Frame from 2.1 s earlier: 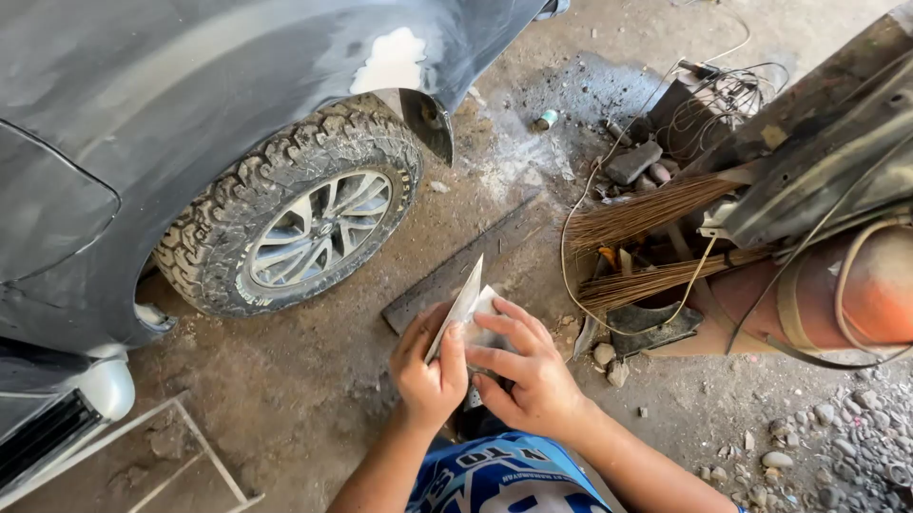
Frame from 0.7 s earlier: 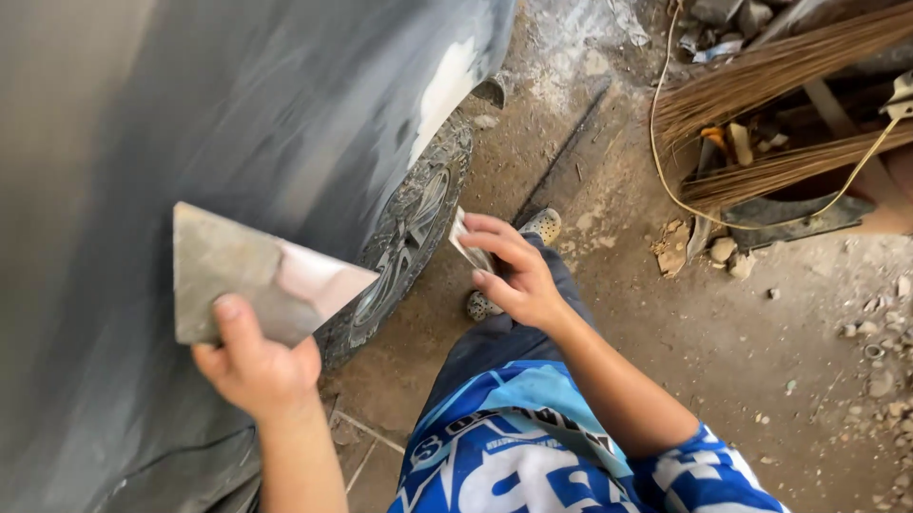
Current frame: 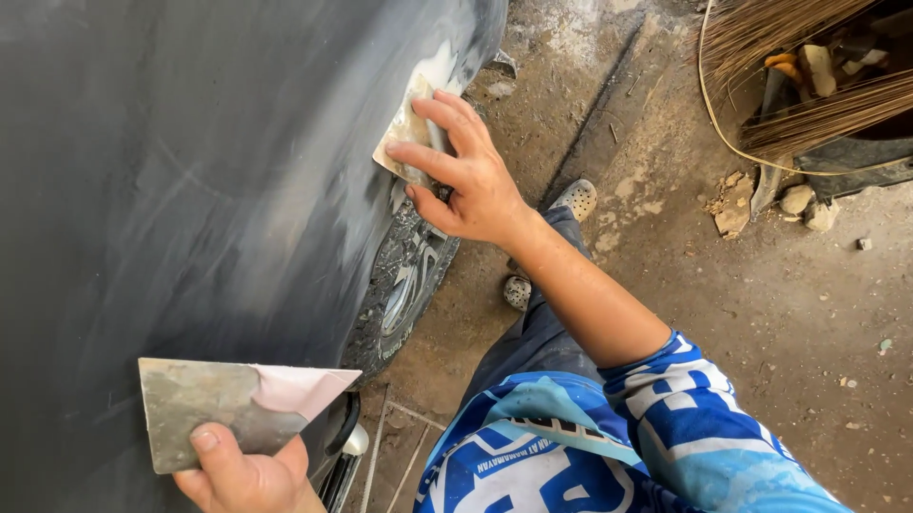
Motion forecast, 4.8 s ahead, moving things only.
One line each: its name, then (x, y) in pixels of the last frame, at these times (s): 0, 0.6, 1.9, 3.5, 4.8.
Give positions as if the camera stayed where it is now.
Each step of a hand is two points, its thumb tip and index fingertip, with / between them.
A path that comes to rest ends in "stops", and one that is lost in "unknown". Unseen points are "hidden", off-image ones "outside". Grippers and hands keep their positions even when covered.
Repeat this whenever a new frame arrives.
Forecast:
small metal putty spreader: (412, 140) (423, 163) (391, 153) (412, 224) (420, 219)
left hand: (253, 408)/(211, 428) (200, 425)/(193, 407) (205, 420)/(192, 391) (228, 399)/(200, 405) (244, 409)/(234, 399)
right hand: (417, 189)/(395, 149) (436, 216)/(408, 174) (399, 209)/(363, 170) (420, 266)/(397, 238) (427, 258)/(402, 230)

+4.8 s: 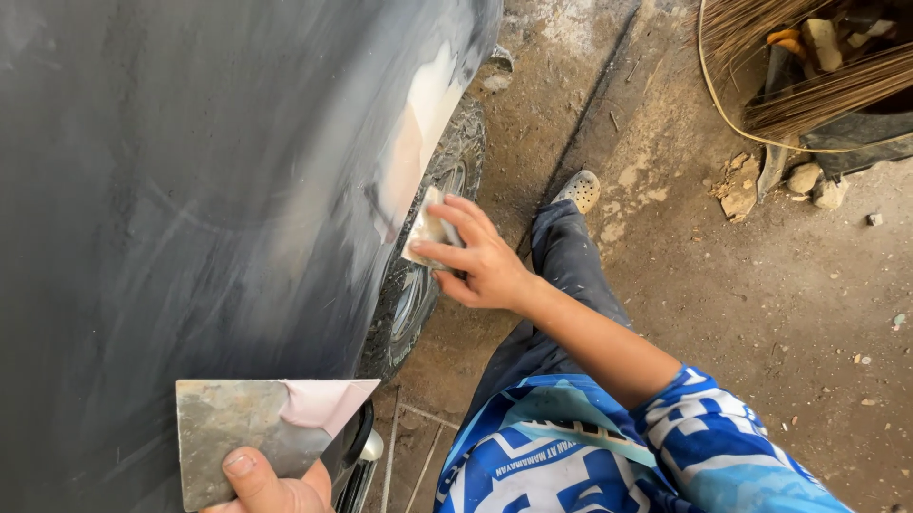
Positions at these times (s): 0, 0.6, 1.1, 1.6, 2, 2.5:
small metal putty spreader: (434, 232) (414, 176) (427, 223) (443, 165) (424, 144) (434, 203)
left hand: (265, 437)/(254, 426) (259, 442)/(253, 440) (262, 421)/(256, 451) (263, 418)/(252, 438) (235, 435)/(262, 420) (259, 422)/(244, 426)
right hand: (442, 271)/(416, 245) (418, 234)/(386, 199) (423, 266)/(408, 242) (444, 220)/(424, 180) (424, 205)/(401, 161) (436, 247)/(416, 220)

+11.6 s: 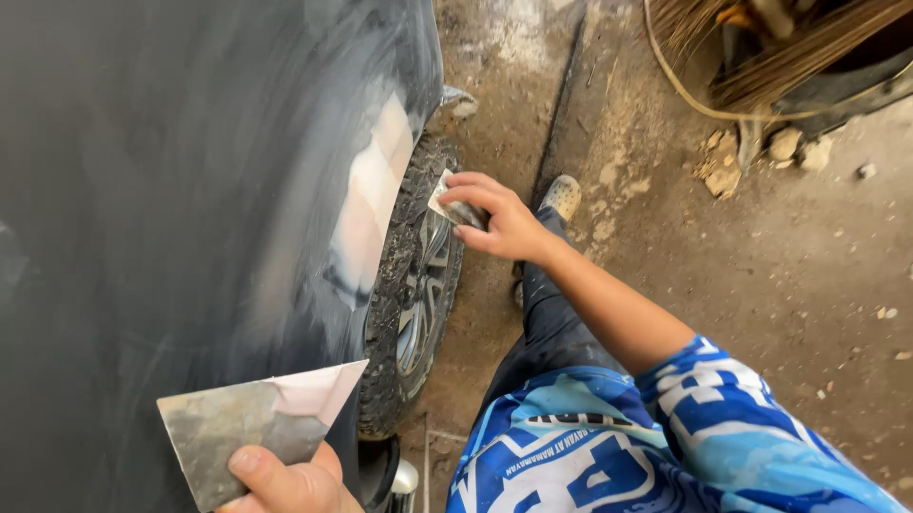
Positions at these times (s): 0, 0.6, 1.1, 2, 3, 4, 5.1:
large metal putty blade with pink filler: (257, 426) (286, 416) (427, 371) outside (460, 359) (458, 320) (283, 362)
small metal putty spreader: (456, 202) (419, 147) (505, 431) outside outside outside outside
left hand: (244, 445)/(259, 424) (272, 438)/(257, 410) (391, 397)/(394, 366) outside (420, 395)/(400, 361) (422, 360)/(398, 329) (280, 427)/(237, 401)
right hand: (462, 236)/(444, 205) (430, 182)/(404, 151) (532, 460)/(491, 420) outside (440, 3)/outside (443, 14)/outside outside

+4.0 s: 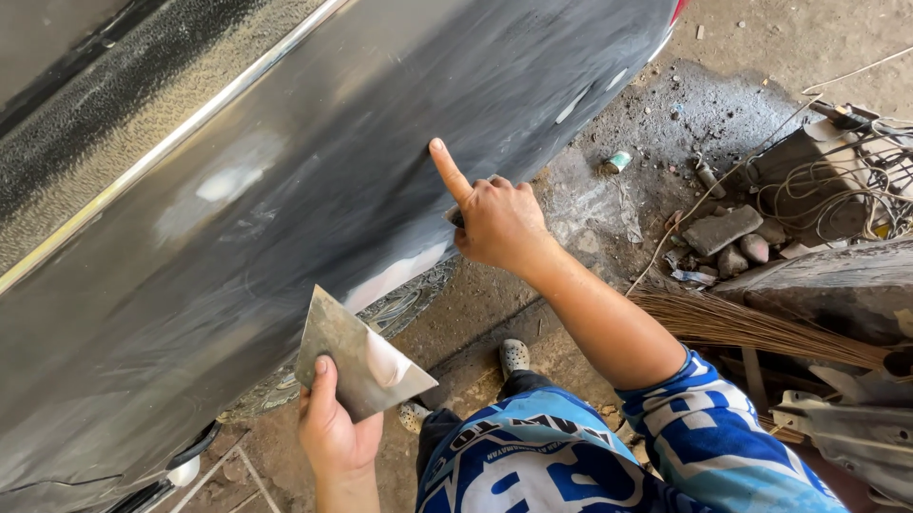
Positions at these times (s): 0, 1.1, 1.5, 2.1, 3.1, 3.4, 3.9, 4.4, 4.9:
large metal putty blade with pink filler: (355, 359) (281, 313) (293, 319) (276, 350) (307, 338) (336, 323) (386, 299) (359, 290) (378, 335)
small metal putty spreader: (455, 215) (502, 244) (493, 192) (432, 176) (419, 198) (428, 319) (444, 303) (451, 329) (442, 345)
left hand: (322, 362)/(325, 338) (262, 336)/(246, 310) (270, 343)/(260, 320) (255, 370)/(243, 348) (283, 359)/(278, 338) (306, 333)/(304, 314) (380, 318)/(381, 310) (351, 308)/(363, 309) (354, 343)/(360, 320)
right hand: (467, 236)/(445, 137) (540, 247)/(505, 214) (510, 194)/(497, 176) (432, 205)/(430, 150) (435, 227)/(425, 173) (452, 347)/(402, 316) (445, 369)/(423, 332) (464, 391)/(438, 368) (462, 398)/(435, 370)

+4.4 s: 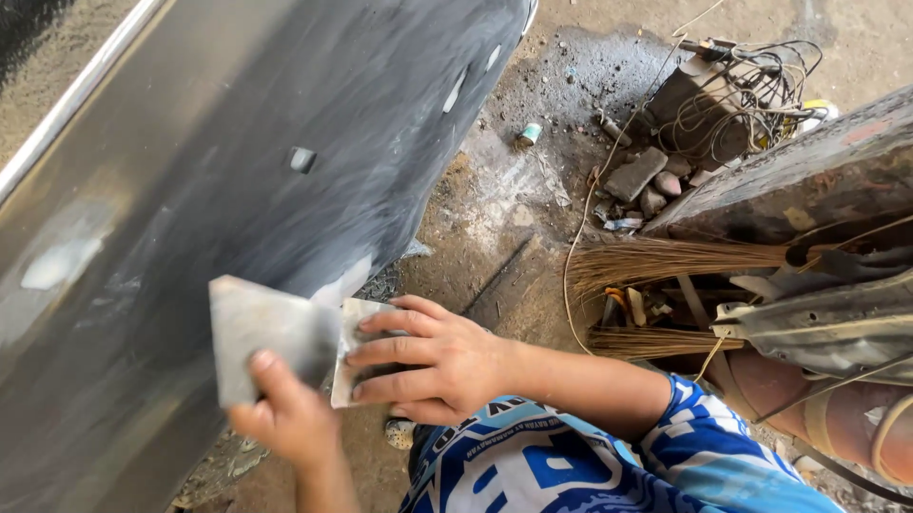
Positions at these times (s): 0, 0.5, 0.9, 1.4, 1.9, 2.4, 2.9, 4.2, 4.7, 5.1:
large metal putty blade with pink filler: (271, 339) (308, 378) (294, 430) (239, 504) outside outside outside outside outside outside
small metal putty spreader: (368, 353) (363, 373) (405, 417) (329, 512) outside outside outside outside outside outside
left hand: (266, 360)/(282, 356) (283, 394)/(285, 368) (264, 462)/(261, 439) outside/(246, 497) outside (111, 491)/outside outside outside outside outside
right hand: (396, 411)/(362, 397) (397, 419)/(362, 399) (417, 432)/(382, 429) outside outside outside outside outside outside outside

